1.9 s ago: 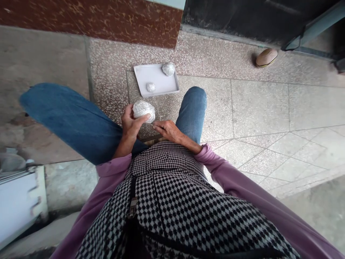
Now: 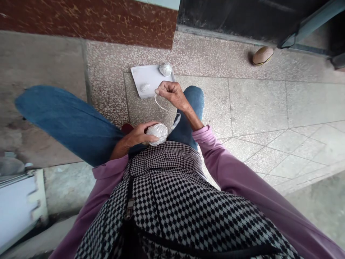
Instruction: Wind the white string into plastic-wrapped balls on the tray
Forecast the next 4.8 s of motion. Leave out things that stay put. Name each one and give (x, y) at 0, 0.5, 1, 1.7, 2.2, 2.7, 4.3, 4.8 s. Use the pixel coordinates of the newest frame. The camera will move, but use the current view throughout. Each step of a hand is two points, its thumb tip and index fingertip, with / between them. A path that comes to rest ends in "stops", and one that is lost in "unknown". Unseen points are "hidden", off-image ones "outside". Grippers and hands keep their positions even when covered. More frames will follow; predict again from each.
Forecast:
large white string ball: (157, 134) (146, 122) (151, 126) (128, 110) (138, 115) (148, 120) (136, 109) (148, 118)
left hand: (158, 139)/(160, 126) (148, 122)/(145, 117) (149, 125)/(150, 121) (128, 105)/(126, 105) unknown
right hand: (146, 88)/(159, 96) (155, 101)/(155, 103) (143, 106)/(158, 113) (137, 129)/(151, 134) (135, 99)/(153, 109) (141, 100)/(155, 109) (140, 118)/(150, 124) (143, 109)/(158, 115)

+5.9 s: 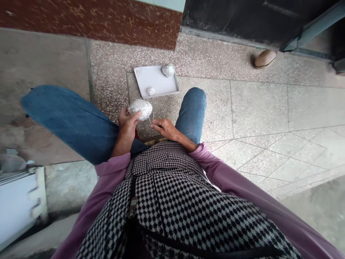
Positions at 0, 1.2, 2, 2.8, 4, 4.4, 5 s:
large white string ball: (140, 110) (131, 108) (140, 112) (153, 120) (146, 115) (158, 117) (160, 103)
left hand: (142, 112)/(131, 108) (132, 107)/(127, 105) (132, 109)/(140, 108) (152, 121)/(149, 116) (154, 120)/(147, 112) (152, 114)/(154, 114) (154, 115)/(154, 118)
right hand: (143, 123)/(158, 129) (143, 127)/(158, 131) (141, 106)/(156, 116) (145, 107)/(162, 114) (156, 125)/(150, 116) (154, 129)/(147, 110) (153, 116)/(155, 94)

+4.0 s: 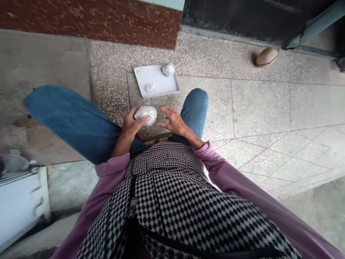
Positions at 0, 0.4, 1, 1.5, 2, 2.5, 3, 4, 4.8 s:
large white string ball: (146, 115) (157, 117) (159, 103) (156, 131) (169, 102) (159, 117) (158, 123) (154, 128) (154, 129)
left hand: (154, 120)/(147, 112) (151, 114)/(154, 114) (153, 115)/(153, 118) (155, 122)/(152, 124) (154, 118)/(150, 120) (154, 119)/(152, 121) (152, 116)/(149, 118) (152, 116)/(150, 118) (158, 122)/(157, 123)
right hand: (156, 125)/(150, 116) (154, 129)/(147, 110) (152, 116)/(155, 94) (157, 139)/(147, 120) (162, 113)/(163, 88) (158, 126)/(153, 112) (157, 135)/(150, 107) (156, 138)/(145, 116) unknown

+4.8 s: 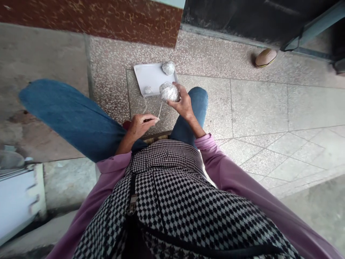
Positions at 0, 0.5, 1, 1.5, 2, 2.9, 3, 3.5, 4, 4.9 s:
large white string ball: (154, 127) (154, 128) (159, 107) (159, 115) (154, 127) (160, 126) (157, 129) (159, 116) (163, 113) (161, 107)
left hand: (158, 120)/(156, 121) (155, 119)/(149, 120) (153, 113)/(147, 117) (157, 119)/(154, 121) (153, 114)/(147, 116) (159, 123)/(154, 124) (158, 120)/(151, 121) (156, 114)/(149, 119) (156, 119)/(155, 122) (157, 118)/(149, 121)

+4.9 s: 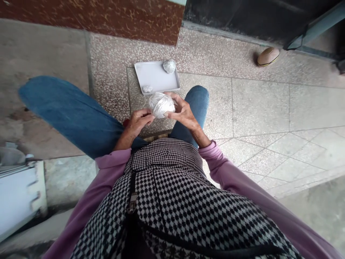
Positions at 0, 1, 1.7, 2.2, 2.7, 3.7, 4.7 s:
large white string ball: (161, 105) (165, 104) (158, 127) (157, 130) (157, 122) (159, 128) (166, 120)
right hand: (158, 117)/(159, 97) (154, 118)/(156, 96) (157, 138)/(149, 115) (156, 141)/(148, 122) (151, 133)/(153, 111) (155, 141)/(151, 115) (166, 127)/(160, 114)

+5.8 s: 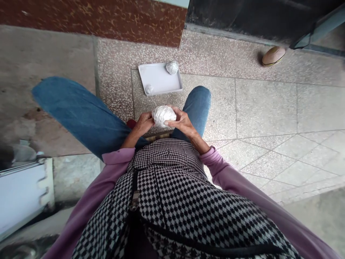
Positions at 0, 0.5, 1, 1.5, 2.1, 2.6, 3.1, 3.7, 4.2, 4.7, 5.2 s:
large white string ball: (164, 117) (163, 118) (156, 124) (172, 96) (161, 125) (163, 101) (163, 120) (157, 124) (154, 122) (162, 108) (165, 113)
right hand: (158, 120)/(161, 104) (161, 126)/(156, 113) (152, 133)/(149, 115) (164, 103)/(167, 86) (160, 133)/(154, 116) (152, 104)/(158, 89) (164, 127)/(158, 114) (156, 132)/(150, 115) (149, 132)/(147, 113) (152, 109)/(159, 96) (164, 120)/(159, 108)

